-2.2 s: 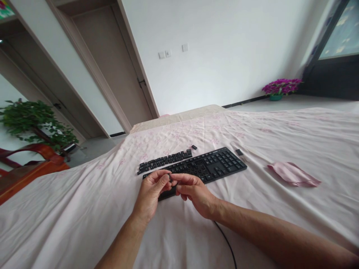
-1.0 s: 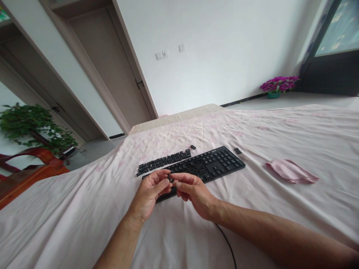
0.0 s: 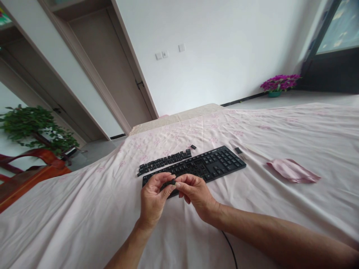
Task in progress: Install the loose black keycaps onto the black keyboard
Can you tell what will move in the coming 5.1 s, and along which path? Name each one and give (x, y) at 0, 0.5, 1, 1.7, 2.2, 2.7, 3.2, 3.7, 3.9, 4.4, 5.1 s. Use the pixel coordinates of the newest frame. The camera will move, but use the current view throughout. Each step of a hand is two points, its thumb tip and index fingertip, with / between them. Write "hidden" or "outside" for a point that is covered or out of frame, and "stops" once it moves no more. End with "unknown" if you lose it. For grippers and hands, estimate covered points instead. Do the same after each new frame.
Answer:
small black keycap: (173, 182) (173, 180) (175, 182) (176, 186) (177, 186) (189, 163) (190, 162) (186, 164) stops
left hand: (174, 184)/(168, 175) (170, 184)/(170, 176) (173, 185)/(175, 176) (175, 189)/(179, 183) (175, 190)/(179, 181) (141, 177)/(143, 171) (140, 178)/(143, 175) stops
right hand: (175, 183)/(177, 185) (177, 182)/(174, 185) (177, 179)/(178, 188) (175, 185)/(177, 185) (177, 188)/(177, 187) (190, 164)/(189, 162) (191, 163)/(190, 162) (187, 164)/(186, 165) (187, 165)/(187, 164) (187, 166)/(189, 167) (188, 166)/(190, 168)

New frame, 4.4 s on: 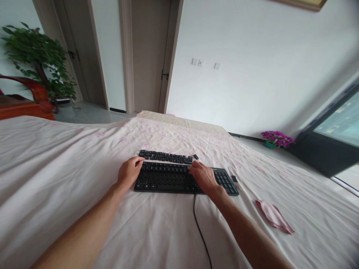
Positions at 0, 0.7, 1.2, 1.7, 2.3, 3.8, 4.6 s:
wide black keycap: (196, 157) (196, 157) (196, 157) (196, 157) (196, 157) (195, 156) (203, 160)
right hand: (190, 171)/(190, 173) (191, 172)/(190, 174) (191, 172)/(190, 175) (194, 179)/(188, 173) (203, 177)/(194, 169) (198, 159)/(195, 158) (204, 163)/(201, 158)

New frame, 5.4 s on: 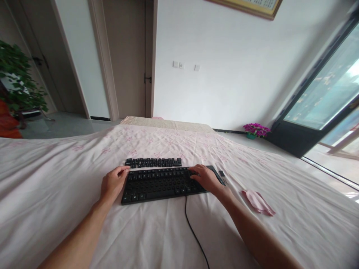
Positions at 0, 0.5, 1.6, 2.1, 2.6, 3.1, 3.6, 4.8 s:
right hand: (192, 176)/(189, 170) (193, 178)/(186, 171) (191, 175)/(189, 176) (195, 176)/(191, 179) (195, 179)/(192, 179) (196, 177)/(192, 178) (194, 176)/(190, 175) (189, 173)/(187, 173)

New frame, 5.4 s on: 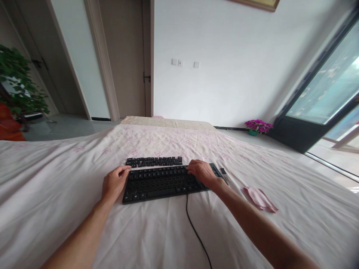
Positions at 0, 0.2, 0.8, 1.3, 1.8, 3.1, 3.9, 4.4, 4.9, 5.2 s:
left hand: (128, 170)/(129, 168) (128, 170)/(129, 168) (128, 170)/(129, 168) (128, 170)/(129, 168) (129, 170)/(130, 169) (161, 196)/(171, 192) (160, 193)/(165, 188) (137, 174)/(140, 172) unknown
right hand: (189, 171)/(188, 171) (188, 171)/(188, 171) (188, 171)/(187, 171) (187, 171)/(186, 170) (187, 171)/(187, 171) (190, 170)/(189, 168) (192, 173)/(190, 174) (192, 177)/(188, 175) (205, 178)/(192, 170) (201, 181)/(188, 173)

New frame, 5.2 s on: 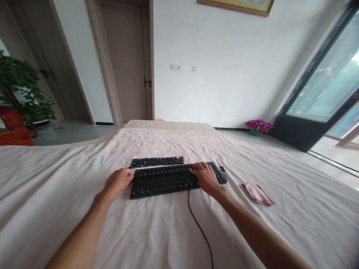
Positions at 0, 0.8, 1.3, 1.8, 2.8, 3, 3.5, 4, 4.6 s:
small black keycap: (131, 167) (131, 167) (131, 167) (125, 162) (137, 167) (141, 171) (138, 176) stops
left hand: (132, 178)/(135, 178) (122, 171)/(126, 171) (121, 168)/(125, 167) (118, 162)/(120, 162) (128, 165)/(130, 167) (124, 164)/(127, 165) stops
right hand: (201, 178)/(190, 171) (149, 157)/(145, 157) (136, 157)/(136, 157) (126, 160)/(127, 161) (138, 166)/(136, 165) (142, 169)/(139, 168) (138, 178)/(138, 177) (137, 179)/(139, 180) (139, 179)/(138, 181)

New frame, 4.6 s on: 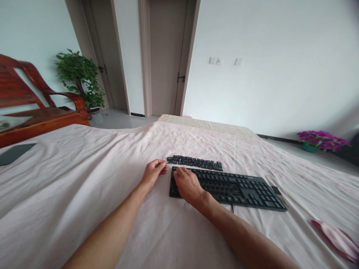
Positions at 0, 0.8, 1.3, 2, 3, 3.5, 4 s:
right hand: (179, 179)/(177, 180) (177, 177)/(177, 178) (178, 178)/(177, 181) (180, 183)/(176, 182) (176, 154)/(175, 155) (174, 154)/(173, 155) (173, 151)/(172, 150)

